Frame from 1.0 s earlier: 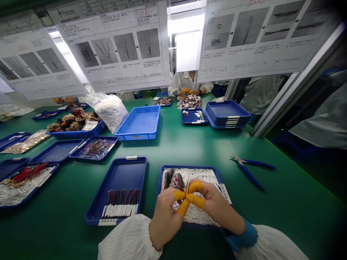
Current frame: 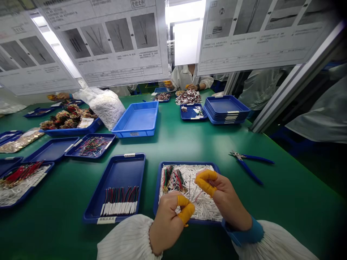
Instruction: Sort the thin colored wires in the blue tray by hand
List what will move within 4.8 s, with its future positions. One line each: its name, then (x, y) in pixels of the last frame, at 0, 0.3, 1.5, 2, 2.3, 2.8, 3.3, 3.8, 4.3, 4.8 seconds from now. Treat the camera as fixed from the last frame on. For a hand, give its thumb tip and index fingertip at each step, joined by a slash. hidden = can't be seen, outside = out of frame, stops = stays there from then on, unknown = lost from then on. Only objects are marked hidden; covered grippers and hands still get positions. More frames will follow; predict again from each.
small bundle of thin colored wires: (191, 195) (193, 197) (186, 190) (187, 188) (187, 188) (186, 188) (185, 189) (185, 187) (188, 189) (192, 188)
left hand: (194, 206)/(191, 218) (194, 209)/(193, 223) (182, 196)/(186, 200) (185, 197)/(187, 201) (185, 197)/(185, 202) (185, 197)/(188, 200) (192, 200)/(197, 202) (187, 193)/(191, 194) (193, 200)/(195, 196) (189, 202)/(194, 201)
right hand: (197, 181)/(197, 183) (195, 183)/(194, 179) (200, 186)/(190, 182) (200, 191)/(196, 195) (200, 195)/(196, 196) (194, 184)/(192, 179) (187, 190)/(186, 181) (189, 186)/(185, 180) (192, 182)/(191, 184) (204, 170)/(202, 167)

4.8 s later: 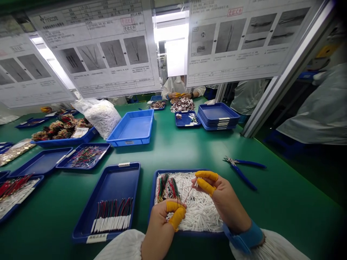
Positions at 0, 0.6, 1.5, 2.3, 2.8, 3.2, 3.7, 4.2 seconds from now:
small bundle of thin colored wires: (185, 198) (187, 203) (185, 202) (186, 202) (186, 202) (185, 201) (186, 204) (191, 210)
left hand: (184, 213)/(188, 212) (188, 218)/(191, 224) (185, 211)/(186, 217) (186, 213)/(188, 217) (186, 213)/(190, 217) (189, 213)/(190, 217) (191, 218)/(188, 228) (195, 224)/(188, 234)
right hand: (197, 178)/(195, 175) (197, 182)/(197, 177) (197, 181)/(197, 176) (196, 183)/(199, 177) (198, 181)/(198, 176) (192, 188)/(193, 180) (198, 179)/(194, 177) (194, 184)/(190, 181)

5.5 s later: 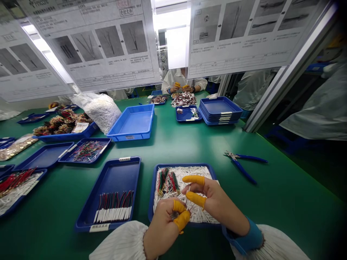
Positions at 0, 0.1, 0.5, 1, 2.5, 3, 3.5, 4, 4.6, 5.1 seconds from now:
small bundle of thin colored wires: (186, 199) (185, 198) (183, 196) (186, 200) (186, 195) (186, 202) (187, 198) (186, 200) (160, 186) (97, 213)
left hand: (191, 211)/(188, 222) (189, 208)/(189, 219) (186, 206)/(187, 211) (187, 208)/(188, 206) (185, 205)/(187, 220) (188, 208)/(191, 213) (188, 209)/(191, 208) (185, 209)/(188, 213) (159, 196)/(162, 192) (95, 218)/(99, 213)
right hand: (186, 194)/(183, 182) (187, 191)/(185, 174) (183, 196)/(184, 204) (184, 192)/(185, 194) (183, 194)/(179, 197) (185, 194)/(186, 197) (186, 198)/(189, 203) (188, 190)/(191, 198) (180, 200)/(175, 196) (184, 199)/(175, 193)

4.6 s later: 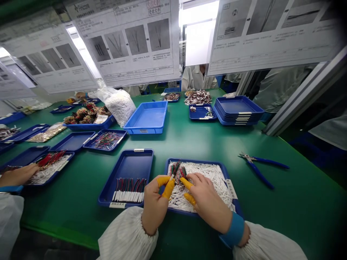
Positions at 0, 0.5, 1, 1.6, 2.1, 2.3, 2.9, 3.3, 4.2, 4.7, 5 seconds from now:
small bundle of thin colored wires: (173, 176) (116, 191) (114, 195) (116, 189) stops
small bundle of thin colored wires: hidden hidden hidden hidden hidden hidden (187, 184) (190, 187) (194, 183) (194, 188) (197, 188)
left hand: (172, 184)/(174, 182) (115, 196)/(118, 192) (110, 200)/(115, 198) (107, 195)/(111, 186) (109, 194)/(114, 183) (117, 190)/(119, 180) (183, 190)/(190, 188) (186, 195)/(194, 193) (198, 197)/(197, 187) (194, 193)/(195, 196) (197, 196)/(197, 202)
right hand: (190, 192)/(185, 188) (195, 192)/(185, 185) (194, 194)/(185, 185) (196, 193)/(185, 187) (197, 196)/(185, 188) (195, 194)/(183, 189) (199, 187)/(191, 183) (202, 190)/(188, 181) (193, 187)/(194, 180) (195, 183)/(195, 180) (204, 177)/(203, 175)

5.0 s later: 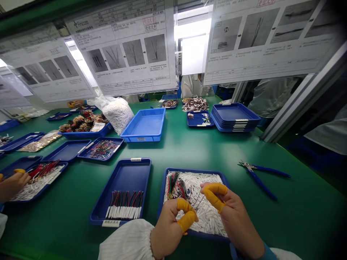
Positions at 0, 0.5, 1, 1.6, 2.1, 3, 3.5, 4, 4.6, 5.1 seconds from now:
small bundle of thin colored wires: (197, 203) (197, 205) (198, 204) (199, 210) (193, 199) (192, 199) (193, 200) (192, 198) (196, 195) (197, 196)
left hand: (197, 213)/(198, 220) (196, 216)/(195, 224) (196, 213)/(195, 220) (199, 222)/(195, 233) (190, 206)/(190, 210) (190, 206)/(191, 208) (190, 206)/(191, 208) (193, 207)/(194, 198) (190, 205)/(191, 198) (190, 206)/(191, 200)
right hand: (204, 191)/(203, 189) (199, 194)/(198, 195) (205, 190)/(204, 193) (200, 199)/(200, 196) (205, 199)/(199, 199) (208, 201)/(200, 201) (208, 201)/(201, 202) (200, 198)/(195, 193) (208, 182)/(210, 172) (210, 182)/(215, 172)

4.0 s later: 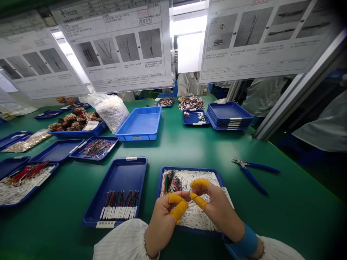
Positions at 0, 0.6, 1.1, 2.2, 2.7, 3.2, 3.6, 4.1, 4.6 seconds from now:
small bundle of thin colored wires: (188, 196) (192, 193) (193, 194) (194, 192) (194, 192) (194, 192) (194, 193) (192, 194) (194, 200)
left hand: (189, 205)/(190, 196) (185, 203)/(187, 197) (186, 204)/(187, 198) (185, 204)/(186, 199) (185, 203)/(186, 198) (184, 203)/(186, 198) (185, 204)/(186, 198) (186, 204)/(187, 198) (190, 210)/(193, 208)
right hand: (196, 196)/(191, 191) (203, 180)/(205, 170) (206, 179)/(210, 169) (209, 180)/(213, 170) (209, 179)/(213, 171) (210, 180)/(214, 172) (209, 180)/(213, 172) (197, 191)/(198, 178) (210, 180)/(207, 176)

